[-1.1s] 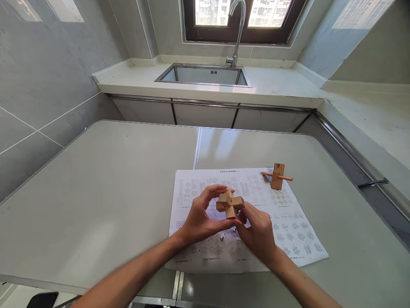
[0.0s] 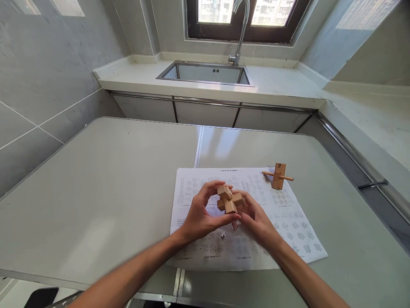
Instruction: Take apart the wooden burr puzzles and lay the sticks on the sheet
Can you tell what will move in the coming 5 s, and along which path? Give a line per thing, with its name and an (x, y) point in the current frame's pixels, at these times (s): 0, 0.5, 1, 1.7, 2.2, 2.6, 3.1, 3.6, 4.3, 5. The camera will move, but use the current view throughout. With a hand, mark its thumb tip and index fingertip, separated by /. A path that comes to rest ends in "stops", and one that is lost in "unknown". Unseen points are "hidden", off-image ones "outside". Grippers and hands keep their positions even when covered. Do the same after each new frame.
light wooden notched stick: (234, 200) (243, 203) (227, 212) (227, 209) (226, 207) (226, 207) (220, 207) (185, 173) stops
light wooden notched stick: (225, 192) (224, 188) (222, 186) (232, 199) (240, 197) (237, 205) (228, 207) (191, 171) stops
light wooden notched stick: (229, 205) (223, 198) (222, 195) (231, 210) (219, 200) (220, 207) (215, 208) (180, 174) stops
flat brown wooden slat with side notch: (279, 176) (279, 176) (279, 176) (279, 176) (279, 176) (279, 176) (279, 176) (279, 176) (280, 174) (227, 201)
flat brown wooden slat with central slot: (279, 176) (279, 176) (279, 176) (279, 176) (279, 176) (279, 176) (279, 176) (279, 176) (278, 170) (219, 201)
left hand: (240, 221)/(226, 186) (230, 211)/(220, 179) (229, 207)/(219, 176) (237, 229)/(232, 188) (222, 216)/(222, 186) (223, 222)/(225, 195) (227, 221)/(229, 197) (194, 180)/(188, 164) (206, 190)/(210, 187) (232, 235)/(228, 184)
right hand: (235, 209)/(229, 195) (235, 204)/(229, 206) (226, 213)/(220, 201) (236, 209)/(232, 215) (239, 203)/(247, 210) (238, 211)/(243, 213) (231, 216)/(227, 213) (235, 212)/(231, 212) (268, 176)/(270, 169) (240, 210)/(236, 217)

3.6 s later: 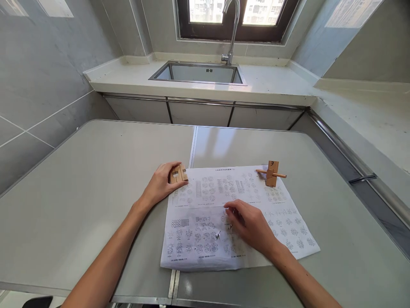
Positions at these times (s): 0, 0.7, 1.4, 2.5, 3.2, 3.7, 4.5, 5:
flat brown wooden slat with side notch: (272, 174) (271, 173) (217, 201) (220, 203) (234, 186) (229, 196) (218, 193) (218, 193)
flat brown wooden slat with side notch: hidden hidden (219, 211) (218, 214) (216, 211) (207, 195) (211, 201) (217, 213)
flat brown wooden slat with central slot: (272, 174) (270, 168) (211, 201) (210, 203) (214, 200) (211, 196) (215, 200) (225, 203)
left hand: (188, 182)/(182, 165) (200, 191)/(204, 188) (225, 235)/(221, 184) (224, 236)/(222, 195) (226, 232)/(218, 193) (197, 190)/(227, 195) (213, 206)/(229, 201) (222, 232)/(233, 205)
right hand: (230, 211)/(226, 212) (261, 174)/(263, 168) (233, 210)/(230, 217) (227, 205)/(225, 202) (244, 190)/(242, 187) (232, 201)/(230, 197) (235, 202)/(232, 190) (226, 215)/(218, 198)

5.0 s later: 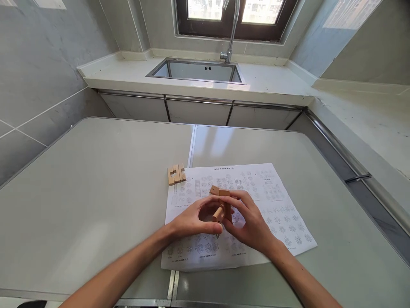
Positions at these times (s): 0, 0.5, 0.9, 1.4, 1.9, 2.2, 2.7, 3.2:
flat brown wooden slat with side notch: (220, 192) (220, 192) (220, 192) (220, 192) (220, 192) (220, 192) (220, 199) (219, 204)
flat brown wooden slat with side notch: (218, 214) (222, 220) (223, 222) (215, 207) (224, 209) (217, 209) (216, 205) (219, 213)
flat brown wooden slat with central slot: (226, 204) (227, 201) (229, 201) (231, 196) (243, 185) (234, 188) (228, 191) (223, 194)
left hand: (223, 233)/(233, 206) (229, 245)/(234, 205) (232, 248)/(235, 203) (219, 211)/(209, 223) (221, 212)/(208, 226) (219, 207)/(208, 226) (211, 200)/(199, 210) (216, 207)/(204, 207)
right hand: (225, 215)/(219, 198) (230, 210)/(222, 198) (230, 211)/(225, 203) (235, 205)/(229, 198) (244, 193)/(245, 180) (242, 193)/(239, 190) (239, 195)/(233, 192) (234, 199)/(227, 192)

